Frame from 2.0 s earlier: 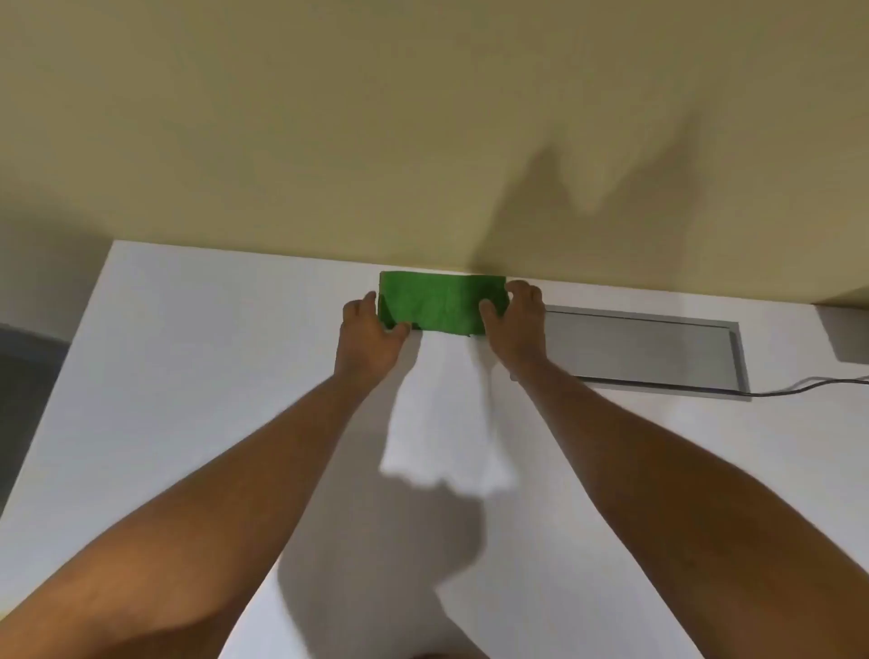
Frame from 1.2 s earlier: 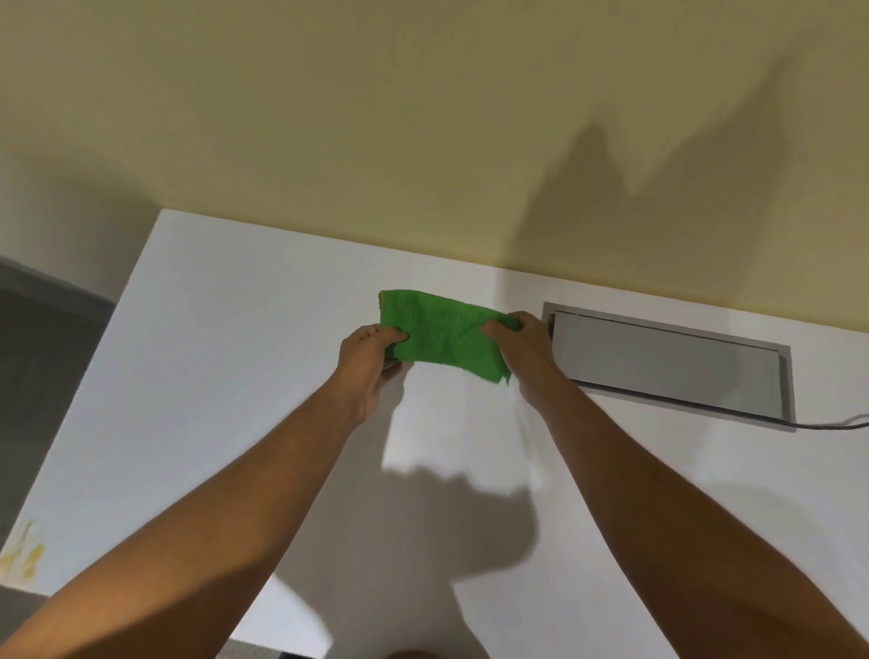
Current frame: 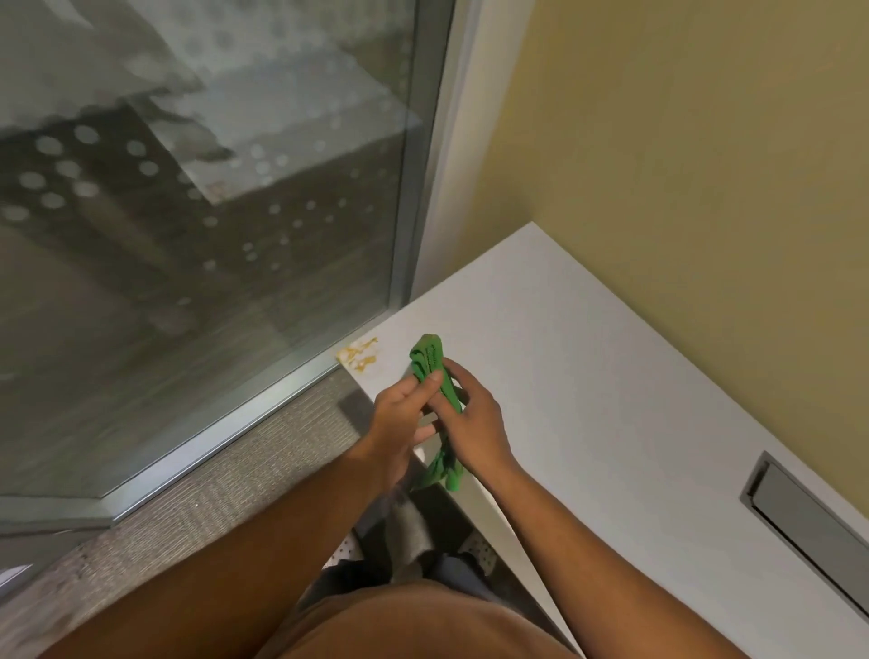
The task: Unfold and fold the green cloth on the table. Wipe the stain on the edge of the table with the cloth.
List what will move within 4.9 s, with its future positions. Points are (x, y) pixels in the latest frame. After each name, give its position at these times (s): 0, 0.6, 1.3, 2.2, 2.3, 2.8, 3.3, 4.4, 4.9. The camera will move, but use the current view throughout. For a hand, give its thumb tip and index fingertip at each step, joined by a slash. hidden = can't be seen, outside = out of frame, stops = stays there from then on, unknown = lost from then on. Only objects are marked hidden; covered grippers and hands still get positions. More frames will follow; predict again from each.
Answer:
green cloth: (436, 387) (406, 396) (420, 313) (408, 346) (422, 352) (384, 343) (368, 346) (374, 344) (388, 356)
left hand: (440, 377)/(444, 374) (366, 361)/(378, 368) (367, 379)/(359, 365) (416, 416)/(376, 424) (419, 417)/(377, 428) (423, 416)/(373, 430) (433, 412)/(372, 429) (432, 413)/(377, 426) (430, 413)/(380, 425)
right hand: (425, 380)/(437, 353) (437, 349)/(421, 358) (416, 330)/(409, 332) (368, 366)/(359, 335) (389, 373)/(376, 344) (341, 354)/(334, 327) (334, 333)/(338, 332) (333, 352)/(320, 334) (373, 387)/(346, 368)

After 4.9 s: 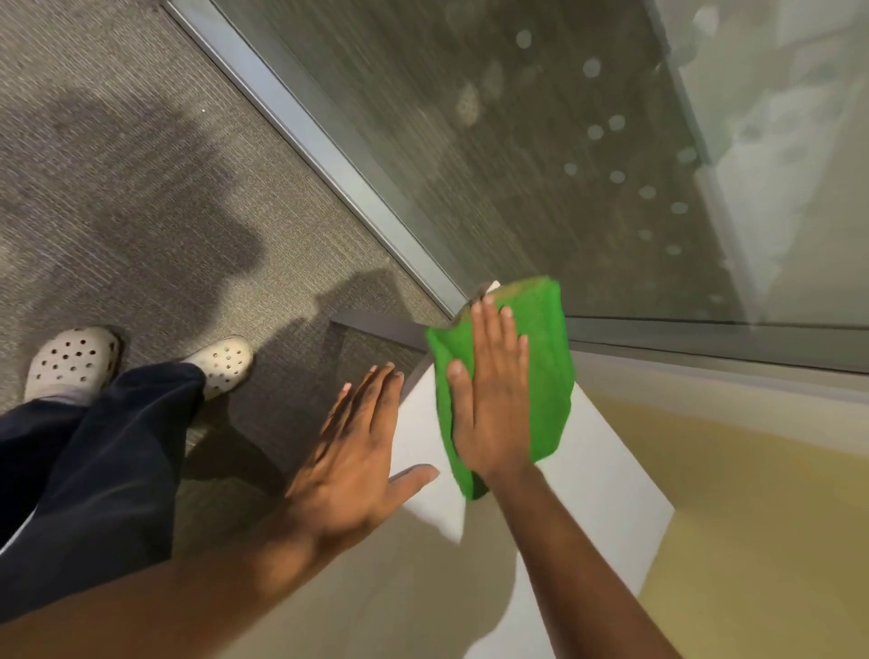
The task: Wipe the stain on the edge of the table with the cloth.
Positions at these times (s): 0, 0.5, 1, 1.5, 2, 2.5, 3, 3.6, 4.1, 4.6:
green cloth: (523, 374) (517, 365) (519, 361) (481, 353) (483, 316) (499, 340) (524, 369) (494, 314) (507, 333) (479, 346)
left hand: (436, 461)/(392, 372) (435, 462)/(390, 376) (435, 460)/(388, 372) (418, 474)/(376, 414) (415, 486)/(377, 410) (412, 473)/(370, 408) (418, 472)/(380, 401) (420, 479)/(376, 401) (421, 480)/(371, 399) (417, 484)/(377, 404)
right hand: (461, 355)/(483, 303) (531, 296)/(512, 332) (538, 295)/(522, 337) (412, 397)/(391, 364) (423, 346)/(435, 353) (510, 271)/(498, 305) (499, 295)/(506, 286) (425, 331)/(437, 343) (428, 311)/(431, 277) (432, 346)/(500, 307)

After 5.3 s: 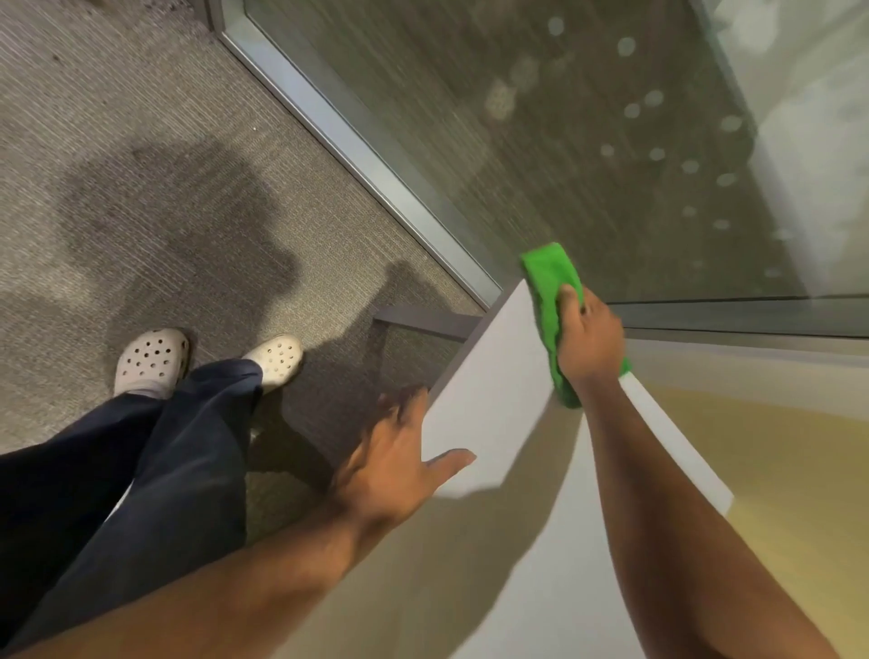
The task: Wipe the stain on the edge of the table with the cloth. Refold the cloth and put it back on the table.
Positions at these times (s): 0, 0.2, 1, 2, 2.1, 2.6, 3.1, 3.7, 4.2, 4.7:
green cloth: (557, 315) (564, 322) (506, 384) (548, 433) (566, 466) (540, 629) (546, 634) (492, 569) outside outside
left hand: (472, 450)/(427, 390) (472, 449)/(426, 390) (383, 483)/(399, 376) (482, 417)/(494, 430) (529, 449)/(542, 462) (624, 570)/(633, 530) (581, 556)/(584, 576) (532, 527)/(536, 499) (581, 613)/(564, 601) outside
right hand: (572, 285)/(560, 308) (581, 292)/(565, 312) (449, 382)/(465, 331) (447, 474)/(472, 435) (440, 505)/(483, 456) (580, 658)/(583, 651) outside (500, 642)/(515, 628) outside outside

